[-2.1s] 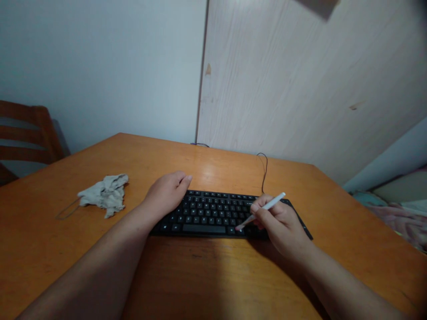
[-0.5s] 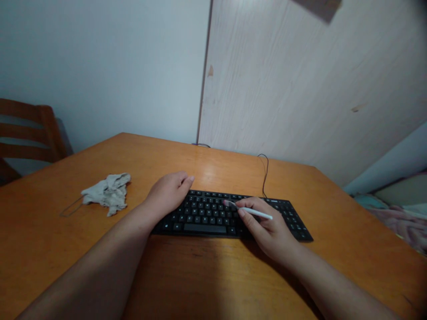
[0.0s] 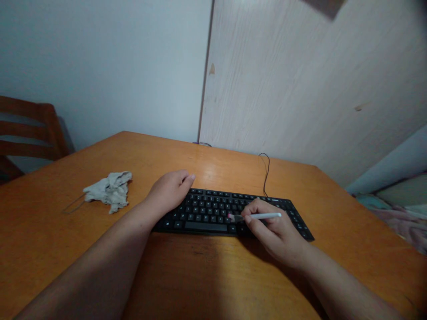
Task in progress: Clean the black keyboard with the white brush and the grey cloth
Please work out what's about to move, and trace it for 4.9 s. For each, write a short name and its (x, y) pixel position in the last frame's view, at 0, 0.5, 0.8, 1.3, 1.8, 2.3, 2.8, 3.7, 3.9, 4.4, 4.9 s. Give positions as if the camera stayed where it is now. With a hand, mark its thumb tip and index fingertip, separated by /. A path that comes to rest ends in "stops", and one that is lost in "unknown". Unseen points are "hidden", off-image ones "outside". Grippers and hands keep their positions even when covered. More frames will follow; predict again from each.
white-handled brush: (255, 217) (259, 214) (262, 204) (241, 187) (240, 197) (246, 200) (238, 197) (242, 205) (245, 206) (244, 207) (239, 206)
left hand: (195, 177)/(186, 189) (190, 173)/(181, 184) (184, 172)/(177, 183) stops
right hand: (248, 220)/(247, 225) (250, 215)/(249, 221) (254, 205)/(248, 205) (233, 187)/(234, 195) (236, 196)/(237, 203) (238, 197)/(239, 207) (233, 198)/(231, 201) (235, 205)/(235, 214) (236, 204)/(236, 214) (235, 205)/(235, 215) (231, 207)/(231, 216)

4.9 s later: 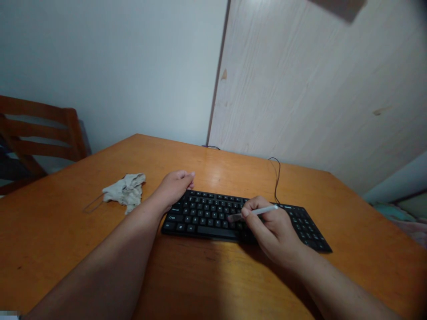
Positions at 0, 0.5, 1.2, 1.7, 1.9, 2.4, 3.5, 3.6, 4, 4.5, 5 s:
white-handled brush: (253, 212) (253, 214) (256, 209) (245, 214) (254, 212) (251, 216) (228, 189) (230, 187) (237, 182) (236, 181) (238, 177)
left hand: (196, 175)/(192, 185) (196, 174)/(192, 185) (196, 175)/(192, 186) (196, 175)/(192, 185) (196, 175)/(192, 185) (196, 175)/(192, 185) (200, 169)/(202, 180) (203, 168)/(207, 181) (222, 188)/(221, 202) (220, 186)/(214, 200) (214, 182)/(208, 198)
right hand: (245, 213)/(245, 222) (244, 212)/(243, 221) (246, 206)/(246, 216) (239, 212)/(240, 221) (243, 210)/(245, 219) (244, 217)/(243, 224) (223, 186)/(222, 191) (226, 183)/(225, 187) (232, 178)/(230, 184) (229, 179)/(229, 182) (235, 174)/(237, 179)

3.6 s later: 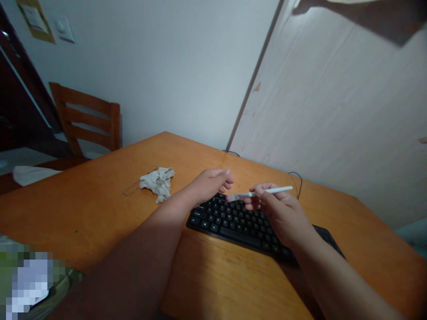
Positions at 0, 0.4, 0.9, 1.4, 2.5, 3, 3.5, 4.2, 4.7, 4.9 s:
white-handled brush: (259, 193) (266, 189) (265, 188) (267, 185) (254, 196) (242, 209) (252, 208) (257, 206) (241, 203) (232, 206)
left hand: (232, 171)/(232, 184) (251, 193)/(246, 206) (249, 191)/(240, 203) (243, 186)/(234, 200) (225, 168)/(219, 181) (219, 167)/(216, 179) stops
right hand: (257, 189)/(252, 193) (262, 185)/(257, 190) (260, 185)/(256, 188) (265, 181)/(264, 187) (247, 195)/(247, 198) (236, 211)/(236, 214) (246, 212)/(245, 215) (253, 211)/(250, 213) (235, 206)/(231, 210) (229, 209)/(224, 211)

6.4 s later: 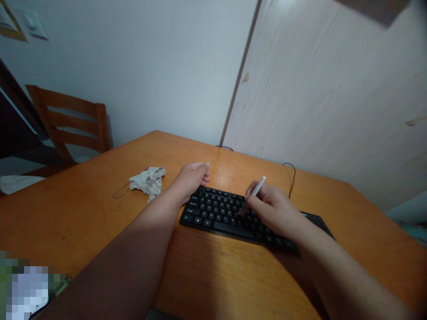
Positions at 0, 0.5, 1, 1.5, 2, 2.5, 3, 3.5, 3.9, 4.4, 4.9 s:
white-handled brush: (253, 195) (242, 192) (221, 196) (237, 193) (246, 193) (256, 187) (225, 194) (262, 185) (253, 188) (251, 184) (247, 192)
right hand: (248, 198)/(246, 201) (236, 194)/(235, 198) (218, 200)/(212, 199) (233, 192)/(231, 201) (243, 190)/(243, 200) (249, 186)/(250, 194) (224, 197)/(216, 196) (257, 186)/(257, 193) (248, 186)/(249, 197) (247, 182)/(246, 190) (243, 191)/(242, 199)

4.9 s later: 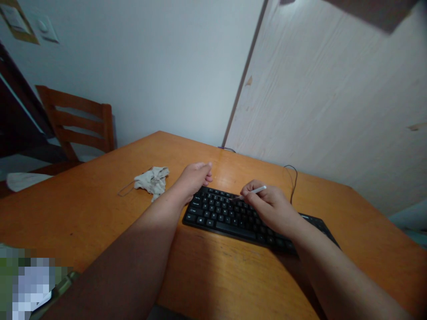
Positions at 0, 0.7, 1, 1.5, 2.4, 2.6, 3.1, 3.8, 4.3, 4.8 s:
white-handled brush: (250, 194) (245, 195) (248, 199) (241, 195) (242, 202) (237, 196) (235, 207) (232, 203) (230, 206) (222, 187)
left hand: (212, 165)/(210, 175) (212, 165)/(211, 175) (212, 165)/(212, 176) (213, 166)/(211, 177) (213, 166)/(212, 176) (213, 166)/(212, 177) (213, 166)/(212, 177) (213, 166)/(212, 176) (206, 163)/(207, 173) (200, 159)/(208, 171)
right hand: (245, 192)/(244, 200) (242, 193)/(241, 203) (243, 194)/(243, 208) (236, 195)/(233, 200) (236, 199)/(234, 214) (233, 198)/(228, 200) (230, 207)/(228, 216) (229, 204)/(225, 211) (228, 205)/(224, 211) (220, 189)/(219, 190)

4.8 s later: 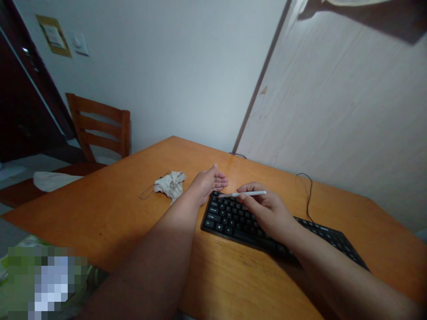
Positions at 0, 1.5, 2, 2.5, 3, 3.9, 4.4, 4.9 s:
white-handled brush: (242, 194) (238, 192) (239, 193) (243, 192) (239, 193) (236, 197) (238, 196) (231, 200)
right hand: (241, 196)/(238, 197) (237, 192)/(236, 197) (236, 194)/(235, 200) (241, 192)/(239, 197) (235, 192)/(235, 199) (230, 195)/(235, 200) (232, 194)/(237, 201) (224, 199)/(229, 204)

